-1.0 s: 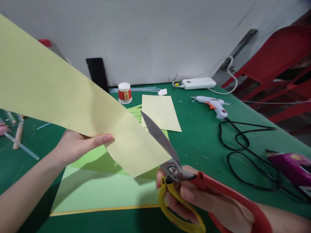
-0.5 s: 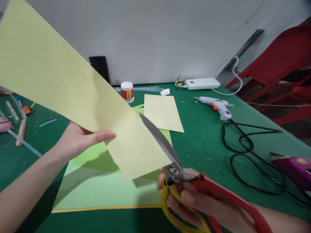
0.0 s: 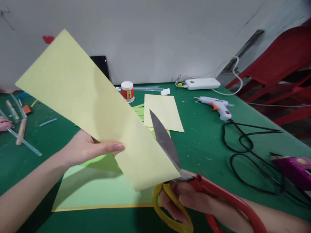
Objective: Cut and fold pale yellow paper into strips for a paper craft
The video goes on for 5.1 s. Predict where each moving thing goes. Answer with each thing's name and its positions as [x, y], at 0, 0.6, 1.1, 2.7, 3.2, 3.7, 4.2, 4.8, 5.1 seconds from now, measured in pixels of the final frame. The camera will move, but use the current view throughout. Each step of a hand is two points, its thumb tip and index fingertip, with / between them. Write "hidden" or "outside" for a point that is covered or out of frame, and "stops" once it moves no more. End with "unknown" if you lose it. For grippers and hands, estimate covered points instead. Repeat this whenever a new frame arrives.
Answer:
scissors with red and yellow handles: [183, 179] [188, 181] [189, 170] [211, 138] stops
pale yellow paper piece: [103, 113] [108, 117] [88, 92] [107, 104] [132, 125] [132, 123] [142, 127] [145, 126] [146, 130]
left hand: [121, 145]/[123, 138] [126, 147]/[128, 145] [112, 122]/[111, 124] [119, 122]/[109, 134] [127, 131]/[127, 119] [135, 144]/[138, 138] [125, 127]/[124, 127] [125, 124]/[125, 125] [121, 125]/[124, 124]
right hand: [183, 198]/[184, 215] [177, 187]/[186, 215] [191, 189]/[163, 175] unknown

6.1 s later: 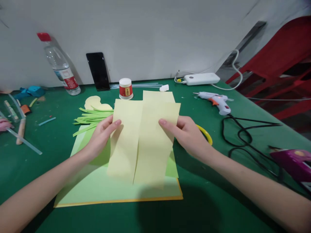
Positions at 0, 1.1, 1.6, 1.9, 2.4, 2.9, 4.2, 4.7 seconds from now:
pale yellow paper piece: [141, 139] [140, 147] [129, 145] [121, 147] [129, 165] [133, 177] [132, 178] [131, 179]
pale yellow paper strip: hidden hidden hidden hidden [151, 157] [162, 170] [158, 115] [158, 115]
left hand: [121, 121]/[125, 118] [120, 121]/[120, 128] [121, 118]/[118, 131] [118, 116]/[116, 128] [132, 129]/[136, 140] [140, 140]/[142, 139] [141, 145]/[157, 149] [148, 153]/[150, 160]

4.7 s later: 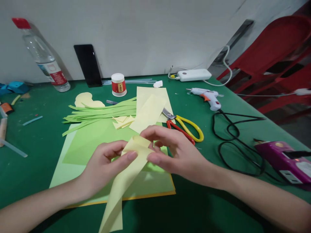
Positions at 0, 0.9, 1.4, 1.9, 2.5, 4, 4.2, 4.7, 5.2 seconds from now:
pale yellow paper piece: [121, 181] [119, 186] [118, 185] [118, 188] [111, 187] [134, 169] [131, 174] [123, 185] [122, 185]
left hand: [139, 152]/[142, 160] [131, 148]/[151, 147] [129, 147]/[154, 165] [151, 170]/[153, 166] [142, 164]/[143, 173] [141, 150]/[152, 140] [142, 157]/[151, 150] [137, 163]/[139, 161] [137, 161]/[140, 171]
right hand: [142, 151]/[141, 148] [155, 163]/[137, 172] [142, 155]/[126, 144] [137, 160]/[146, 164] [141, 156]/[144, 166] [144, 131]/[146, 135] [147, 134]/[149, 145] [142, 157]/[147, 164] [142, 159]/[147, 171]

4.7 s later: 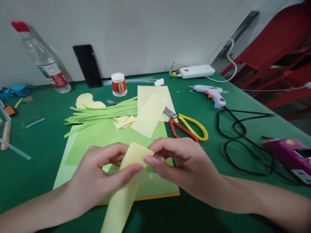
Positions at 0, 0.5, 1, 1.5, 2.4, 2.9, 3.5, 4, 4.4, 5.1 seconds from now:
pale yellow paper piece: [125, 189] [125, 189] [124, 190] [123, 177] [114, 206] [116, 201] [117, 199] [110, 190] [114, 202] [111, 187]
left hand: [139, 165]/[142, 164] [139, 164]/[143, 173] [140, 165]/[142, 172] [136, 152]/[124, 168] [140, 182]/[121, 187] [145, 176]/[128, 190] [143, 170]/[123, 183] [138, 162]/[115, 175] [140, 171]/[121, 185] [139, 160]/[122, 174]
right hand: [144, 159]/[150, 167] [144, 161]/[150, 174] [145, 161]/[151, 174] [148, 147]/[162, 155] [148, 177]/[148, 189] [156, 149]/[156, 156] [142, 173]/[140, 175] [158, 134]/[152, 137] [138, 172]/[137, 174] [147, 140]/[146, 144]

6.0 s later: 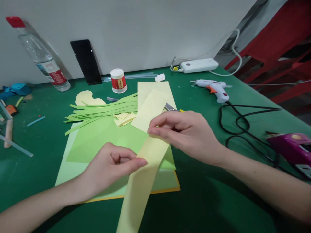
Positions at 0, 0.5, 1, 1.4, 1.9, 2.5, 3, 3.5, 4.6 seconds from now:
pale yellow paper piece: [143, 176] [167, 148] [170, 142] [152, 162] [123, 169] [158, 132] [183, 109] [146, 137] [141, 153]
left hand: [145, 161]/[125, 177] [148, 169]/[139, 188] [135, 186]/[133, 205] [131, 139]/[136, 147] [135, 146]/[137, 152] [128, 152]/[131, 155] [128, 151]/[131, 155] [138, 149]/[141, 157] [134, 156]/[137, 158]
right hand: [147, 130]/[148, 137] [184, 85]/[183, 91] [188, 81]/[187, 87] [166, 102]/[167, 107] [140, 136]/[142, 140] [178, 93]/[178, 98] [210, 66]/[214, 71] [168, 105]/[164, 104] [148, 151]/[149, 159]

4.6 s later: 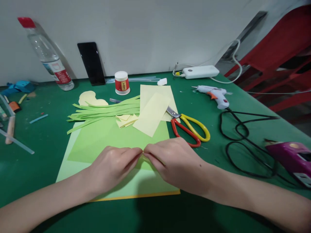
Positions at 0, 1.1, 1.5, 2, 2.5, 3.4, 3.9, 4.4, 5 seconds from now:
pale yellow paper piece: [143, 154] [144, 155] [144, 145] [143, 145] [149, 151] [151, 154] [148, 139] [147, 136] [142, 156]
left hand: [137, 156]/[139, 159] [138, 154]/[142, 154] [125, 139]/[127, 143] [138, 154]/[133, 162] [130, 158]/[131, 169] [135, 159]/[134, 170] [129, 154]/[128, 165] [125, 149]/[124, 157] [137, 159]/[142, 160]
right hand: [150, 153]/[151, 160] [151, 154]/[155, 162] [159, 146]/[164, 157] [155, 142]/[149, 140] [153, 143]/[151, 149] [143, 155]/[140, 154] [158, 133]/[156, 138] [172, 112]/[167, 108] [148, 159]/[150, 165]

